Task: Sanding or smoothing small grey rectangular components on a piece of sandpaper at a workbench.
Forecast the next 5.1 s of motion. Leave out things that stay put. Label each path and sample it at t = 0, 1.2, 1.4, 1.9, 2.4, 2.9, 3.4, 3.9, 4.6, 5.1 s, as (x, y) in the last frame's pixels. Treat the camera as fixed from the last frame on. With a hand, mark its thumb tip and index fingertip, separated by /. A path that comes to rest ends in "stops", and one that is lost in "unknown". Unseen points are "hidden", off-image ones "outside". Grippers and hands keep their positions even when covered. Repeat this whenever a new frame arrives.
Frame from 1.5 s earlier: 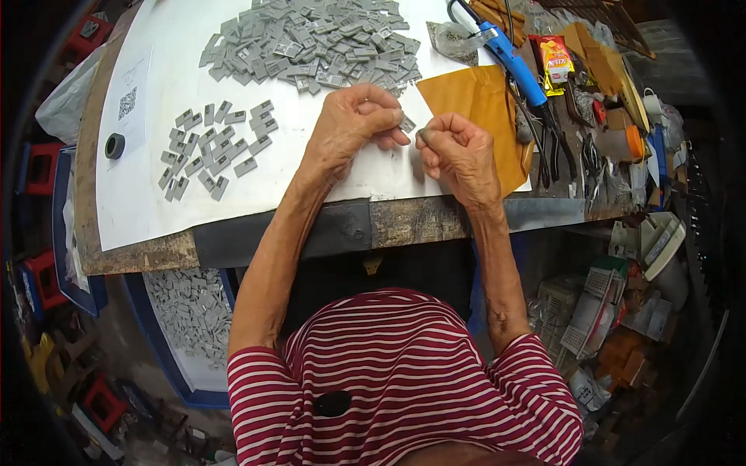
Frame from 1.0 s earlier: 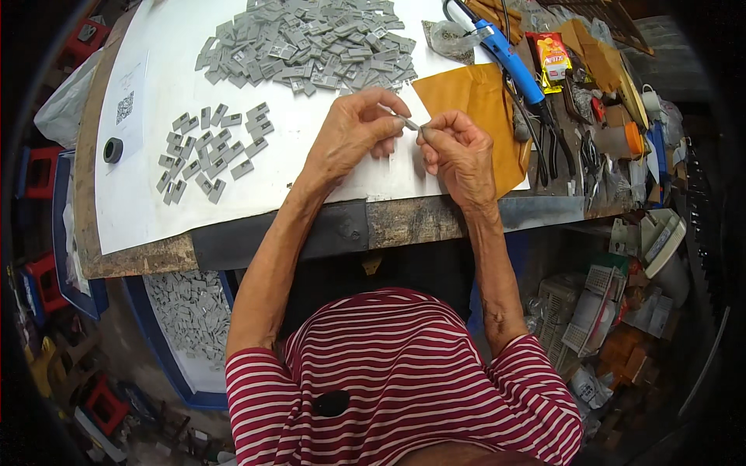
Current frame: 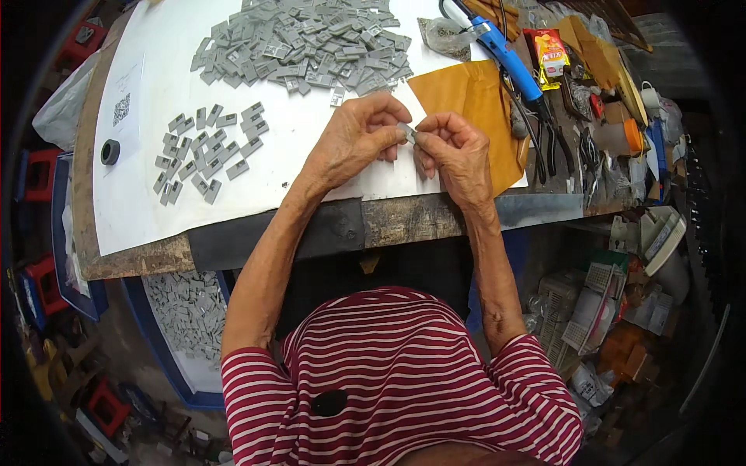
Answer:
small grey rectangular component: (407, 133) (411, 135) (372, 139) (264, 166) (243, 178) (238, 173) stops
small grey rectangular component: hidden (373, 104) (373, 104) (373, 104) (373, 104) (373, 104) hidden hidden (394, 92) (397, 112)
left hand: (404, 134)/(407, 125) (401, 142)/(401, 126) (369, 146)/(365, 130) (268, 174)/(260, 167) (246, 187)/(237, 176) (236, 180)/(231, 175) (367, 110)/(384, 99) (366, 108)/(376, 105) (377, 116)/(387, 105) (393, 120)/(391, 110)
right hand: (418, 136)/(418, 131) (426, 129)/(420, 129) (435, 133)/(427, 133) (430, 138)/(421, 139) unknown

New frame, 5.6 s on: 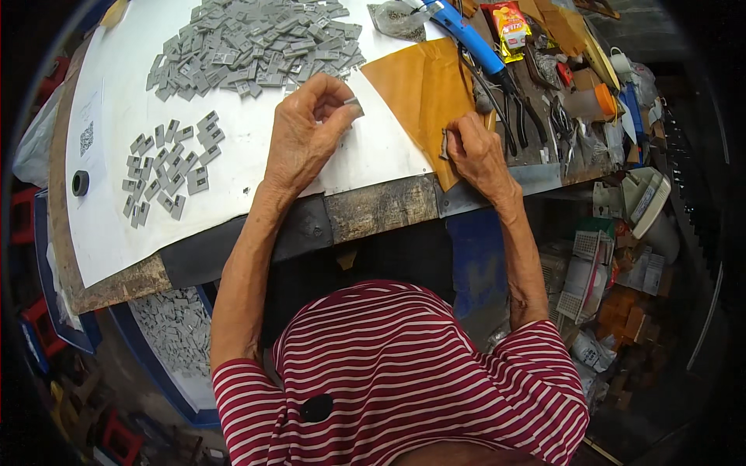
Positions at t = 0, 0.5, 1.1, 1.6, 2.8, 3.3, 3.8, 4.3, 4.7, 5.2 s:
small grey rectangular component: (353, 106) (355, 110) (358, 112) (359, 114) (363, 111) (370, 120) (373, 123) stops
left hand: (355, 111)/(349, 106) (357, 116)/(352, 110) (359, 116)/(354, 111) (361, 112)/(363, 102) (354, 105)/(356, 104) (363, 117)/(370, 113) (365, 121)/(366, 113) (366, 124)/(366, 118) stops
right hand: (452, 135)/(457, 129) (453, 131)/(456, 126) (455, 130)/(457, 128) (464, 124)/(464, 126) (392, 115)/(388, 125) (392, 115)/(389, 122) (388, 125)/(388, 132) (385, 124)/(385, 131) (384, 125)/(385, 130) (386, 122)/(387, 124)

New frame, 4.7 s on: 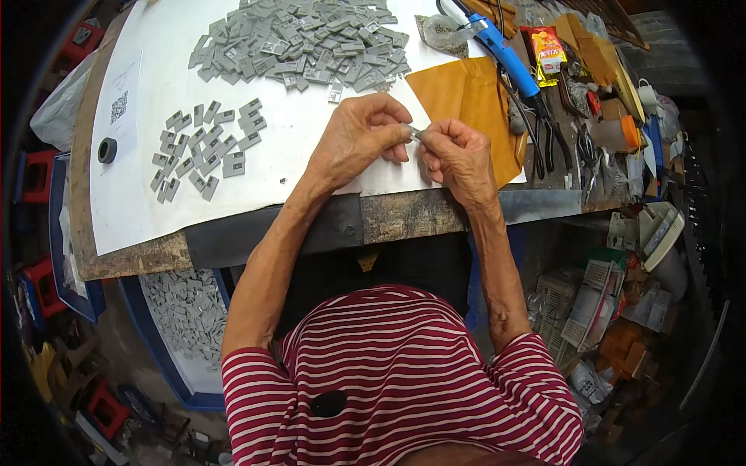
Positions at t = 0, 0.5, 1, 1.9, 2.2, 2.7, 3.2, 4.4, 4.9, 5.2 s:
small grey rectangular component: (413, 133) (413, 135) (412, 139) (414, 139) (419, 138) (422, 135) (405, 125) (233, 184) stops
left hand: (408, 130)/(408, 126) (408, 132)/(409, 127) (409, 134)/(410, 130) (410, 134)/(413, 130) (414, 140)/(414, 131) (413, 142)/(411, 130) (402, 131)/(396, 118) (237, 193)/(227, 186) (229, 192)/(221, 183) (286, 148)/(282, 135)
right hand: (424, 135)/(424, 140) (427, 133)/(427, 135) (423, 136)/(420, 136) (424, 135)/(420, 138) (431, 133)/(428, 136) (442, 127)/(432, 129) (455, 129)/(449, 130) (469, 145)/(463, 145) (481, 154)/(475, 156) (484, 160)/(478, 160)

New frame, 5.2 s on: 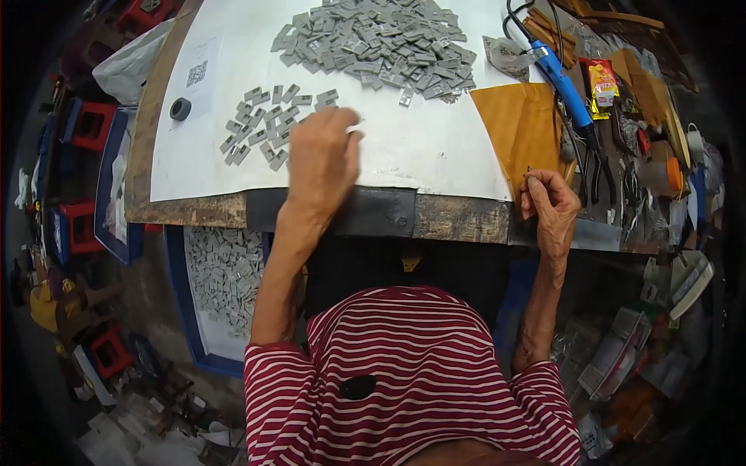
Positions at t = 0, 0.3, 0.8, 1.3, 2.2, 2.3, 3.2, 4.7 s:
small grey rectangular component: (406, 97) (408, 99) (411, 102) (418, 96) (439, 113) (439, 114) (444, 121) (461, 129)
left hand: (357, 137)/(356, 124) (413, 101)/(402, 95) (403, 107)/(398, 99) (413, 102)/(419, 88) (443, 117)/(437, 109) (443, 117)/(438, 109) (445, 123)/(443, 118) (455, 130)/(459, 121)
right hand: (534, 180)/(529, 179) (542, 183)/(536, 182) (544, 179)/(542, 179) (538, 175)/(540, 170) (537, 174)/(540, 169) (537, 175)/(541, 171) (538, 175)/(539, 170) (486, 138)/(483, 140)

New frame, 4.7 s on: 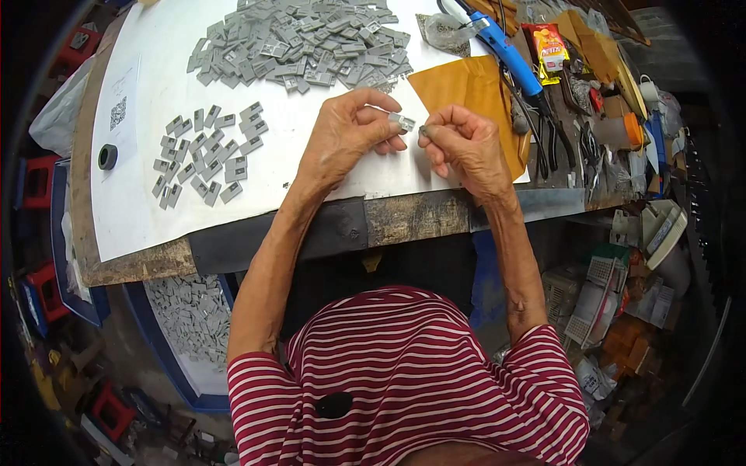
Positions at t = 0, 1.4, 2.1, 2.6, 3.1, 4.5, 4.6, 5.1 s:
small grey rectangular component: (402, 122) (412, 139) (405, 129) stops
left hand: (396, 124)/(398, 112) (406, 136)/(405, 132) (402, 131)/(394, 120) (399, 128)/(405, 118) (400, 131)/(403, 128) stops
right hand: (431, 127)/(428, 129) (422, 140)/(423, 134) stops

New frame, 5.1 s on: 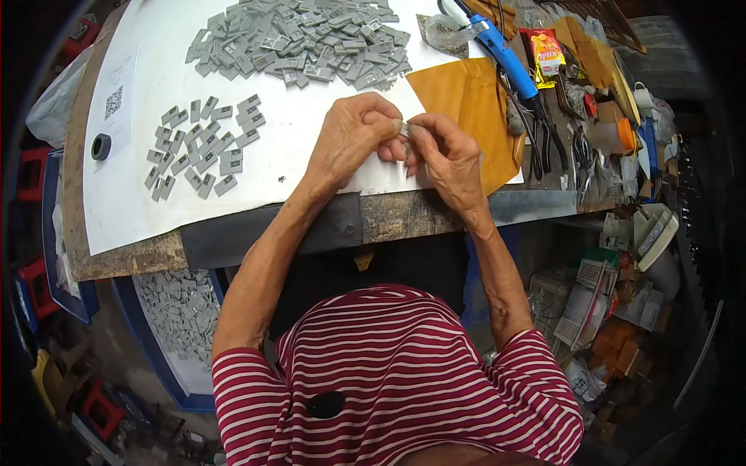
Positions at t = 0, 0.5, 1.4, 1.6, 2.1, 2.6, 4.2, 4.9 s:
small grey rectangular component: (404, 129) (409, 132) (339, 142) (282, 155) (264, 161) hidden (267, 160) (267, 160)
left hand: (397, 124)/(402, 123) (400, 126)/(404, 122) (333, 151)/(332, 135) (284, 162)/(279, 148) (263, 167)/(259, 154) (290, 67)/(291, 57) (436, 116)/(425, 111) (441, 118)/(437, 117)
right hand: (414, 133)/(412, 129) (417, 128)/(411, 127) (427, 132)/(414, 133) (432, 139)/(420, 137) (445, 147)/(434, 144) (464, 158)/(453, 154) (481, 154)/(484, 148) (486, 156)/(488, 150)

